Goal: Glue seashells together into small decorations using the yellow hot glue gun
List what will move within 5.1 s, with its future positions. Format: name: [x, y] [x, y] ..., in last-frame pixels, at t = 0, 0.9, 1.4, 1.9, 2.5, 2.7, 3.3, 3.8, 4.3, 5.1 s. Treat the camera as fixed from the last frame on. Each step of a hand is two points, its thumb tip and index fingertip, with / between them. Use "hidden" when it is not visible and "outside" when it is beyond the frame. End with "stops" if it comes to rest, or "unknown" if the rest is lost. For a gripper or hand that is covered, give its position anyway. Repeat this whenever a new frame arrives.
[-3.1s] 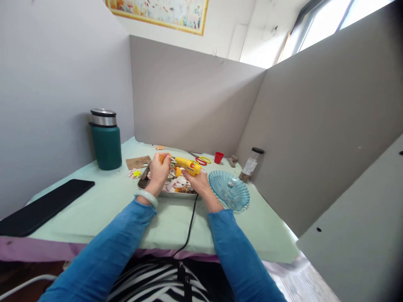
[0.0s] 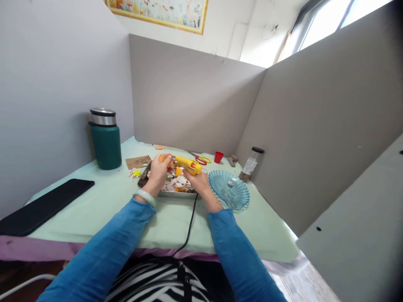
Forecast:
yellow hot glue gun: [190, 165] [192, 163] [195, 162] [196, 161] stops
orange scallop shell: [162, 159] [166, 160] [170, 161] [174, 162] [177, 163] [176, 163] [175, 162] [178, 164] [179, 166] [182, 167]
left hand: [173, 156]/[170, 157] [177, 158]/[171, 158] [181, 159]/[174, 159] [185, 161]/[179, 161] [186, 162]/[181, 161] [185, 162]/[181, 161] [184, 161]/[179, 161] [183, 160]/[178, 160] [186, 163]/[180, 163] [185, 161]/[181, 160]

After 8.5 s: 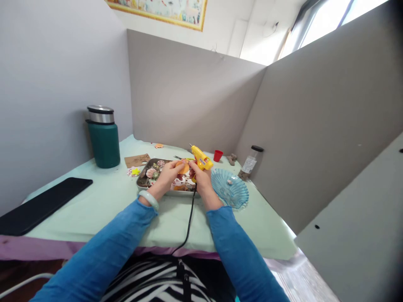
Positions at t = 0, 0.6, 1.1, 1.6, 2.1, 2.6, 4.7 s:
yellow hot glue gun: [201, 159] [200, 159] [200, 159] [200, 159] [199, 160] [192, 164] [181, 181]
orange scallop shell: [183, 168] [181, 166] [180, 164] [181, 168] [182, 170] [169, 158] hidden
left hand: [188, 164]/[186, 167] [188, 162]/[187, 164] [190, 164]/[187, 163] [189, 164]/[185, 164] [189, 164]/[187, 164] [175, 156]/[172, 156] unknown
right hand: [190, 161]/[192, 163] [189, 162]/[192, 164] [190, 162]/[192, 164] [188, 162]/[190, 164] [189, 163]/[190, 164] [184, 167]/[188, 167] unknown

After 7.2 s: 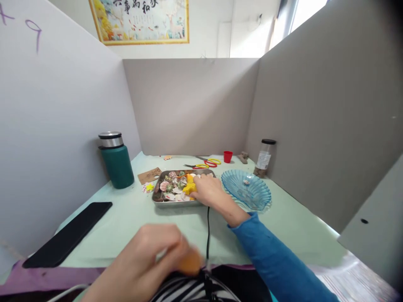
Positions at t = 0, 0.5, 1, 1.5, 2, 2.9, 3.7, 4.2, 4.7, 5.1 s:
yellow hot glue gun: [190, 189] [209, 160] [204, 170] [202, 171] [212, 165] [212, 164] [210, 165] [209, 166] [191, 191] [194, 190]
orange scallop shell: [189, 262] [180, 170] [183, 174] [184, 173] [193, 179] [195, 182] [194, 184] [189, 176] [186, 173] [194, 176]
left hand: [181, 233]/[185, 242] [182, 164]/[181, 167] [185, 174]/[185, 172] [186, 169]/[186, 170] [199, 175]/[194, 176] [199, 177]/[194, 175] [200, 179]/[196, 176] [193, 172]/[189, 175] [189, 169]/[186, 174] [196, 173]/[193, 175]
right hand: [191, 195]/[196, 184] [201, 167]/[202, 169] [193, 178]/[198, 184] [192, 178]/[198, 186] [201, 173]/[204, 170] [200, 174]/[203, 170] [200, 175]/[201, 170] [200, 171]/[201, 171] [192, 185]/[197, 186] [198, 177]/[193, 176]

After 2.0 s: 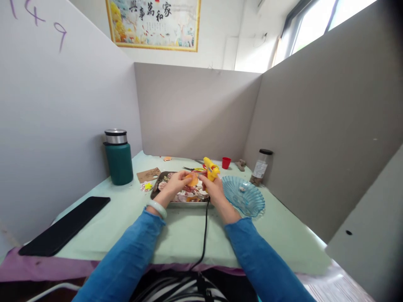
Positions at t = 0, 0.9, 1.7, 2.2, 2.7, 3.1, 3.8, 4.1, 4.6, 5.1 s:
yellow hot glue gun: [212, 169] [211, 168] [209, 169] [209, 169] [189, 192] [193, 191] stops
orange scallop shell: [193, 180] [194, 183] [192, 185] [188, 178] [186, 174] [193, 178] [198, 174] [197, 174] [196, 174] [192, 185]
left hand: [198, 178]/[193, 178] [198, 179]/[193, 177] [199, 181]/[195, 178] [193, 174]/[188, 177] [189, 170]/[185, 175] [195, 175]/[192, 177] [184, 173]/[184, 178] [190, 174]/[189, 177] [191, 174]/[188, 177] [190, 171]/[188, 175]
right hand: [200, 175]/[203, 173] [200, 176]/[202, 173] [199, 177]/[201, 173] [199, 174]/[201, 174] [190, 187]/[195, 188] [197, 179]/[192, 178] [203, 177]/[201, 183] [202, 177]/[201, 183] [202, 177]/[200, 183] [195, 182]/[197, 188]

